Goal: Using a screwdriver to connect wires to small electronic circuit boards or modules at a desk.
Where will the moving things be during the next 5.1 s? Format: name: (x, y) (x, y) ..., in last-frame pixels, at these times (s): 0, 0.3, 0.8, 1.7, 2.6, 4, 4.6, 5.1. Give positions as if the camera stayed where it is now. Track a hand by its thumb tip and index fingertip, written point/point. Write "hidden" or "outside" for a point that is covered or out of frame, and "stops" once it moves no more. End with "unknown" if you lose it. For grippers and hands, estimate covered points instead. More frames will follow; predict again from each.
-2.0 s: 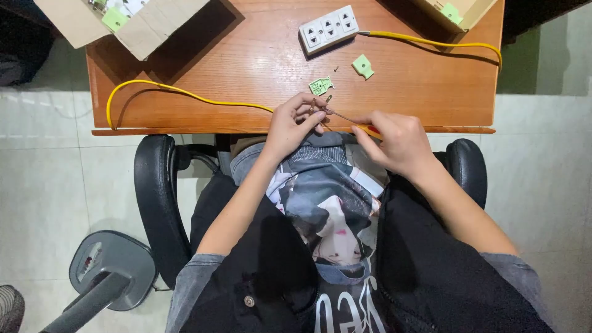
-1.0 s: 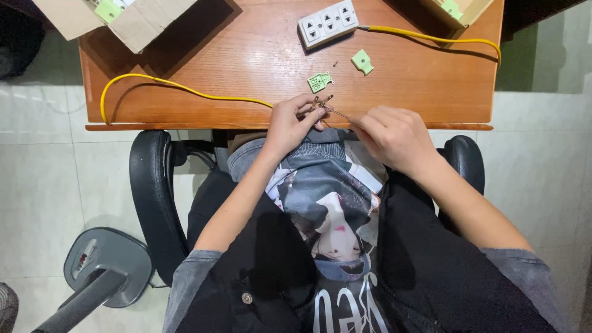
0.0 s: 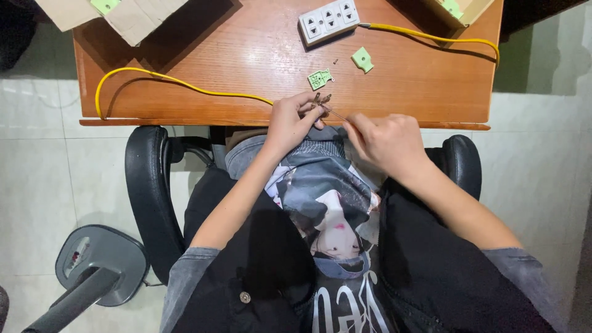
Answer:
yellow-handled screwdriver: (348, 121) (355, 126) (350, 117) (346, 94) (355, 83) (350, 94) stops
left hand: (323, 110)/(331, 98) (324, 111)/(329, 98) (324, 113)/(328, 101) (326, 110)/(331, 100) (327, 96)/(331, 93) (324, 105)/(326, 98) (326, 111)/(329, 101) (326, 110)/(329, 100)
right hand: (350, 125)/(353, 125) (352, 126)/(352, 117) (356, 120)/(356, 122) (328, 103)/(333, 89) (341, 85)/(344, 81) (338, 99)/(340, 90) stops

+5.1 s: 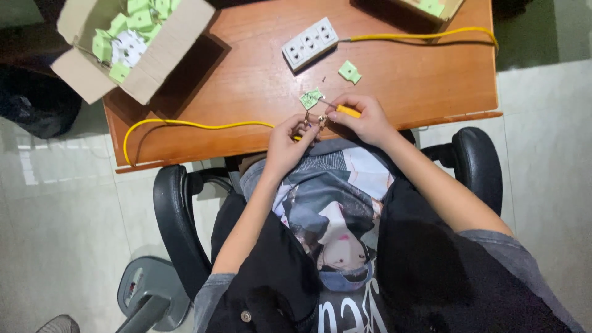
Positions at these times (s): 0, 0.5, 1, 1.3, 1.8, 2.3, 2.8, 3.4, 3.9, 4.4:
yellow-handled screwdriver: (338, 108) (336, 112) (333, 119) (333, 118) (333, 115) (330, 114) (330, 114) (328, 115) (331, 112) (333, 110)
yellow cable with metal plug prongs: (207, 127) (207, 126) (208, 125) (210, 125) (206, 120) stops
left hand: (318, 128)/(320, 118) (317, 128)/(319, 122) (318, 132)/(322, 120) (326, 142)/(324, 121) (317, 128)/(312, 111) (316, 126)/(313, 117) (316, 126)/(313, 116) (317, 130)/(305, 123) (313, 130)/(310, 121) (312, 125)/(311, 119)
right hand: (328, 114)/(328, 108) (327, 120)/(326, 115) (326, 125)/(326, 123) (326, 124)/(327, 121) (325, 120)/(326, 117) (325, 119)/(326, 114) (326, 119)/(327, 114) (322, 120)/(324, 115) (324, 116)/(323, 113) (324, 115)/(324, 110)

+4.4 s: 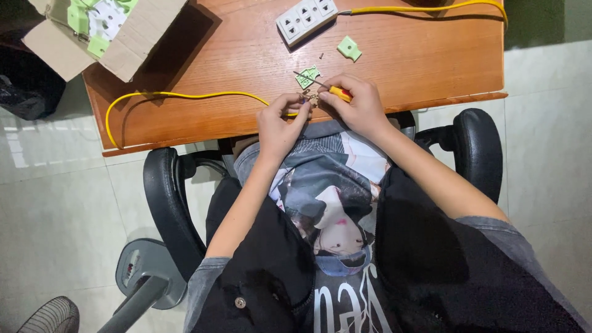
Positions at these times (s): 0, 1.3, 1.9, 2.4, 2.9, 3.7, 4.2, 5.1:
yellow-handled screwdriver: (330, 89) (336, 95) (335, 97) (335, 101) (335, 101) (333, 100) (333, 94) (336, 115)
right hand: (321, 94)/(321, 89) (321, 95)/(328, 102) (324, 97)/(327, 106) (325, 100)/(329, 110) (326, 100)/(332, 110) (317, 101)/(328, 110) (319, 104)/(328, 102) (332, 118)/(332, 115)

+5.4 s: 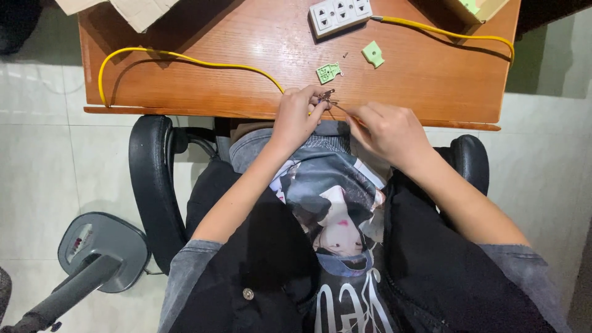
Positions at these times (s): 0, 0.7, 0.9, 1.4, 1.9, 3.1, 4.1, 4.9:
right hand: (350, 118)/(351, 117) (357, 116)/(363, 124) (352, 112)/(353, 109) (356, 117)/(358, 116) (350, 122)/(356, 114) (356, 122)/(365, 117) (351, 121)/(355, 106) (357, 112)/(354, 108)

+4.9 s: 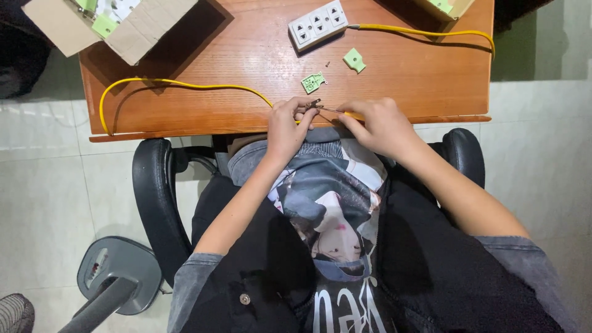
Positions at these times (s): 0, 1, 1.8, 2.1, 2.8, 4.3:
yellow-handled screwdriver: (345, 114) (344, 116) (346, 106) (346, 105) (359, 104) (351, 107)
right hand: (343, 118)/(340, 114) (343, 117)/(339, 114) (340, 108)/(340, 103) (354, 95)/(351, 98) (354, 100)/(350, 95) (350, 113)/(349, 103)

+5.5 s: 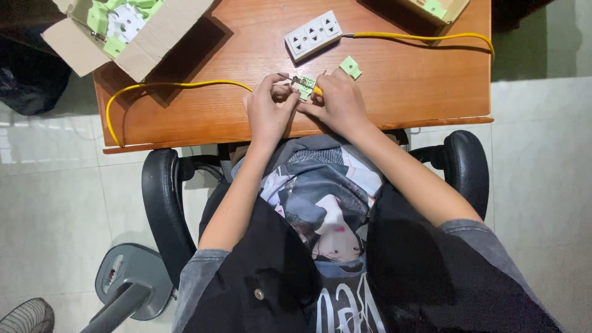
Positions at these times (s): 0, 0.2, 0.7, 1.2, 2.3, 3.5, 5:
yellow-handled screwdriver: (316, 90) (325, 79) (305, 79) (328, 73) (339, 88) (313, 97) (317, 97)
yellow cable with metal plug prongs: (188, 85) (188, 85) (187, 75) (187, 73) (200, 79) (198, 80) (205, 76)
left hand: (298, 95)/(288, 78) (299, 92)/(289, 77) (291, 94)/(279, 79) (293, 91)/(286, 84) (308, 90)/(305, 87) (293, 93)/(297, 89) (283, 85)/(286, 84)
right hand: (302, 108)/(321, 98) (316, 92)/(324, 86) (300, 94)/(310, 88) (309, 83)/(312, 77) (326, 88)/(341, 99) (303, 108)/(318, 103) (303, 115)/(327, 106)

